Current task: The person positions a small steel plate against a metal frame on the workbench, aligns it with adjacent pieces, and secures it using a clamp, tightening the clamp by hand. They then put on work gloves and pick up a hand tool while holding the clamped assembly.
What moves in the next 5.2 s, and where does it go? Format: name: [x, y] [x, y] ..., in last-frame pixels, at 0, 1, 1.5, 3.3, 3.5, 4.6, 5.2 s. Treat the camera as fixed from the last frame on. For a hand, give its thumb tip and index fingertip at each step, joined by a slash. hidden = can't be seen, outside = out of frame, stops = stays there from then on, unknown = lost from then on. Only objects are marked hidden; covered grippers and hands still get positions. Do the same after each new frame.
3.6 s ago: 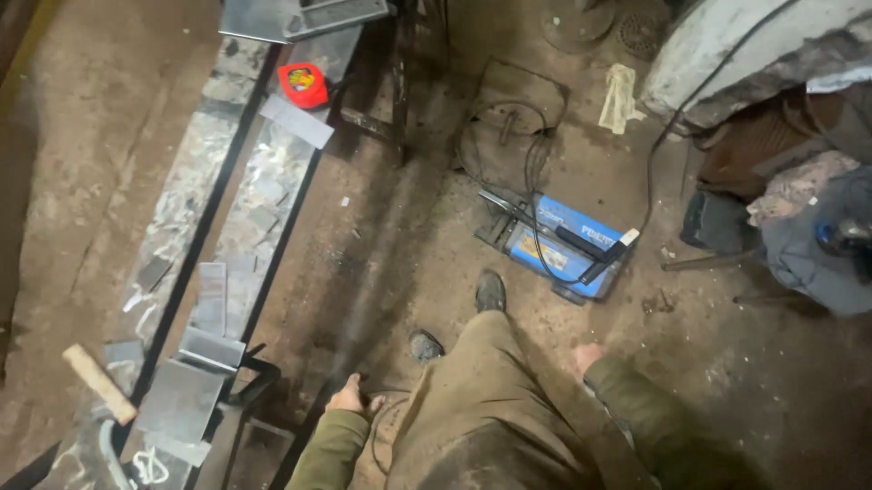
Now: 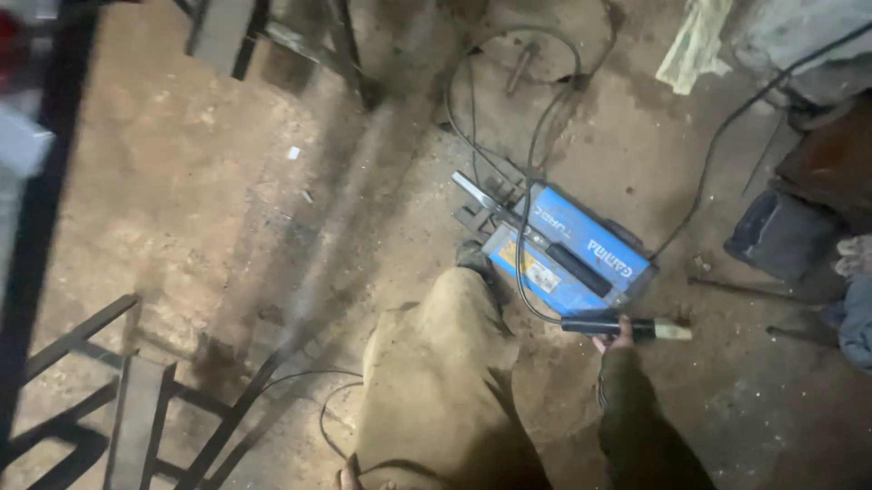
black welding electrode holder with white jaws: [624, 327] outside outside hidden hidden hidden hidden
left hand: [394, 479]/[350, 453] outside outside outside/[550, 474] outside/[556, 489] outside/[633, 471] outside/[655, 486]
right hand: [626, 307]/[616, 309] outside outside outside outside outside outside

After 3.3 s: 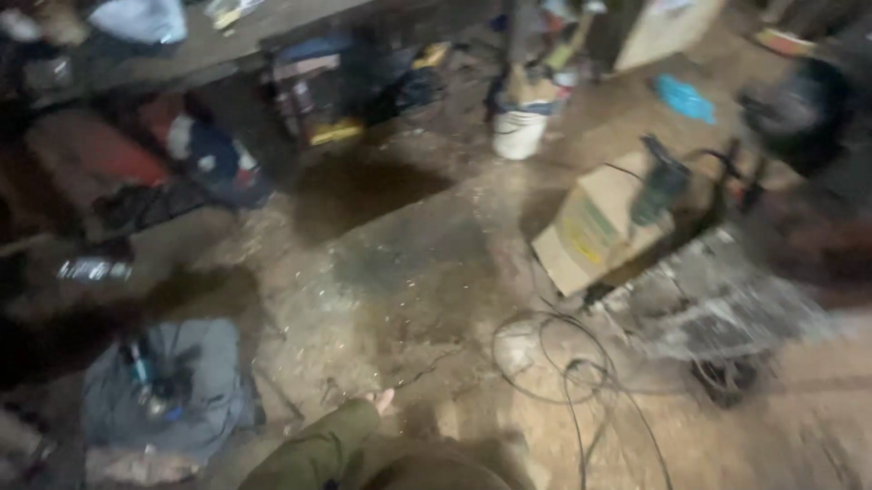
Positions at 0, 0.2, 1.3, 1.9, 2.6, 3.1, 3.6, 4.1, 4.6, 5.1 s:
left hand: [407, 369]/[395, 385] [415, 355]/[402, 372] [394, 279]/[379, 287] [387, 278]/[370, 277] [445, 117]/[436, 120] [456, 147]/[455, 148] [486, 170]/[482, 168] [486, 192]/[481, 189] [407, 279]/[405, 268] [403, 189]/[423, 181]
right hand: [685, 453]/[706, 440] [638, 347]/[652, 335] [506, 116]/[507, 106] [491, 72]/[487, 65] [450, 112]/[453, 110] [422, 144]/[416, 129] [434, 182]/[421, 169] [436, 175]/[420, 162] [542, 182]/[547, 176] [547, 317]/[542, 320]

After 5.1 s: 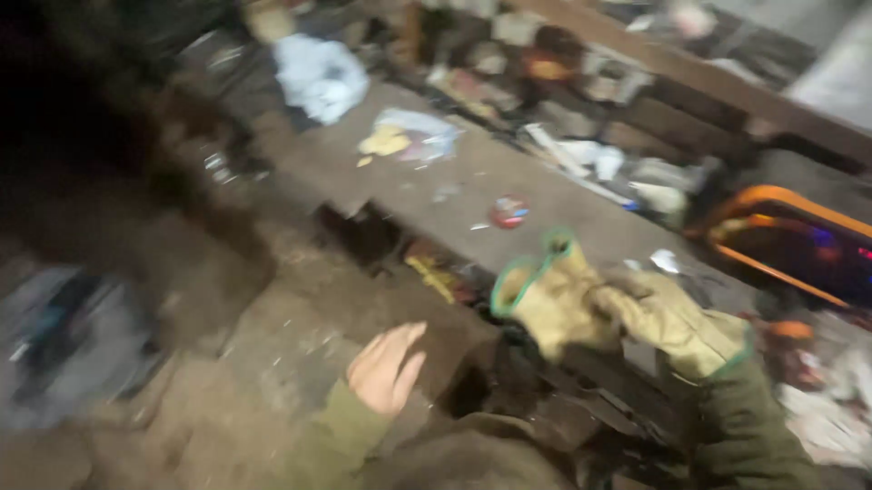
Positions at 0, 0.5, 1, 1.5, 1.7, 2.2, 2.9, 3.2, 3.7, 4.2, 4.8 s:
left hand: [430, 355]/[429, 324] [488, 489]/outside [431, 358]/[436, 364] [443, 227]/[454, 231] [450, 220]/[455, 229] [454, 317]/[526, 341] [512, 267]/[512, 267] [517, 281]/[517, 282] [539, 278]/[539, 280] [591, 297]/[589, 298] [652, 390]/[649, 386]
right hand: [613, 294]/[602, 281] outside [399, 433]/[413, 406] [417, 299]/[408, 287] [415, 291]/[409, 290] [480, 325]/[466, 308] [609, 364]/[606, 363] [644, 385]/[650, 388] [741, 388]/[744, 387] outside outside

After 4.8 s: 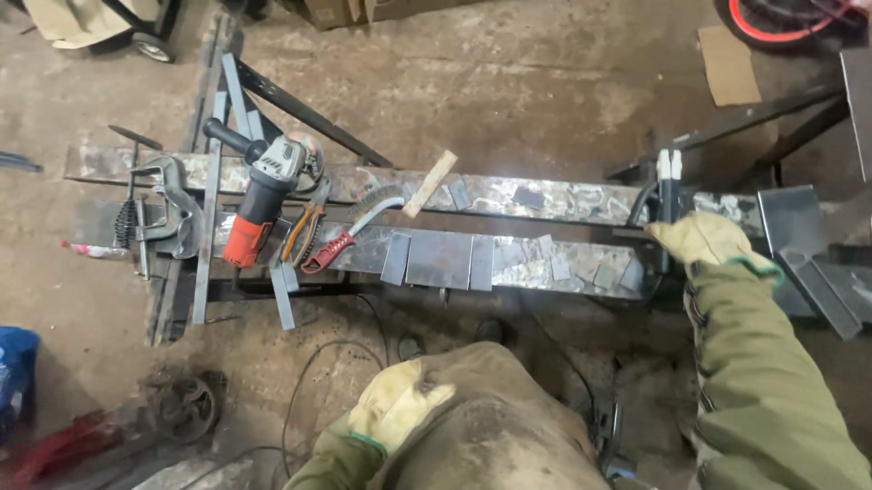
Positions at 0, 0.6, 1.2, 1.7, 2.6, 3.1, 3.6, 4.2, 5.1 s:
black welding electrode holder with white jaws: [668, 197] [684, 263] [353, 323] [338, 307] [349, 197] [355, 180] [388, 154] [381, 186] [381, 186]
small rectangular steel strip: [481, 263] [481, 263] [481, 263] [481, 263] [481, 263] [481, 263] [481, 263] [481, 263] [502, 259]
left hand: [429, 411]/[434, 397] [489, 393]/[494, 370] [398, 372]/[390, 346] [372, 351]/[382, 351] [368, 235]/[347, 239] [368, 214]/[349, 226] [381, 229]/[355, 238] [414, 278]/[396, 284] [453, 280]/[443, 265]
right hand: [713, 199]/[723, 203] [641, 313]/[652, 302] [371, 408]/[375, 345] [504, 330]/[514, 319] [511, 326]/[532, 324] [518, 328]/[532, 324] [515, 340]/[536, 345] [523, 310]/[530, 314] [500, 306]/[513, 308]

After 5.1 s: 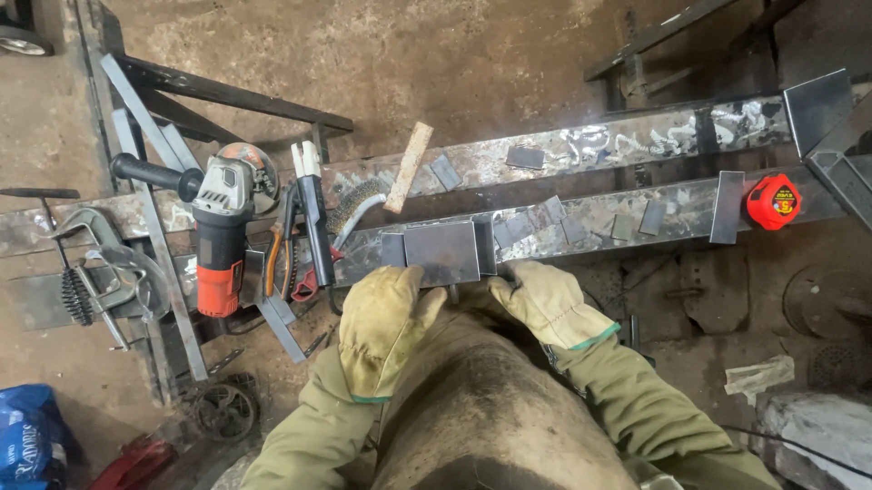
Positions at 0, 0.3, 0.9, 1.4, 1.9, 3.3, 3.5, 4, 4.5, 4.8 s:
left hand: [439, 293]/[422, 277] [489, 252]/[468, 204] [482, 220]/[485, 217] [476, 217]/[480, 209] [468, 214]/[472, 208] [427, 192]/[464, 172] [427, 192]/[465, 176] [434, 185]/[478, 188] [435, 182]/[471, 162] [464, 213]/[468, 190]
right hand: [494, 285]/[507, 279] [489, 292]/[500, 276] [489, 290]/[491, 260] [488, 282]/[487, 255] [490, 284]/[489, 257] [490, 280]/[487, 239] [488, 279]/[487, 240] [489, 278]/[491, 241] stops

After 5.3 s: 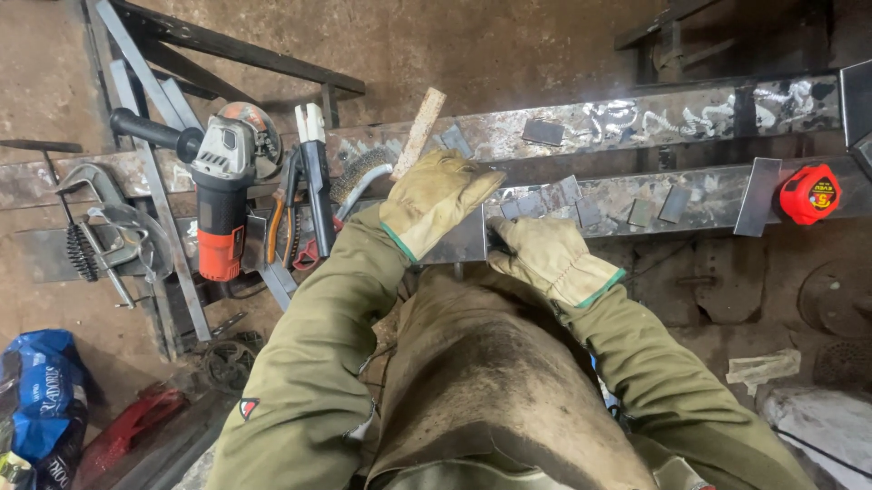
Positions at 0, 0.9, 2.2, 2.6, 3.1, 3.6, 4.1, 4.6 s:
small rectangular steel strip: [485, 233] [504, 226] [508, 226] [508, 227] [507, 229] [501, 234] [497, 231] [493, 227]
left hand: [482, 187]/[477, 185] [403, 244]/[406, 250] [425, 277]/[424, 251] [426, 280]/[423, 246] [431, 275]/[426, 245] [430, 282]/[417, 246] [424, 279]/[415, 246] [420, 276]/[419, 250]
right hand: [493, 261]/[496, 223] [503, 266]/[505, 228] [505, 264]/[509, 227] [511, 267]/[515, 228] [510, 267]/[514, 227] [510, 272]/[509, 226] [501, 280]/[503, 221] [494, 274]/[499, 228]

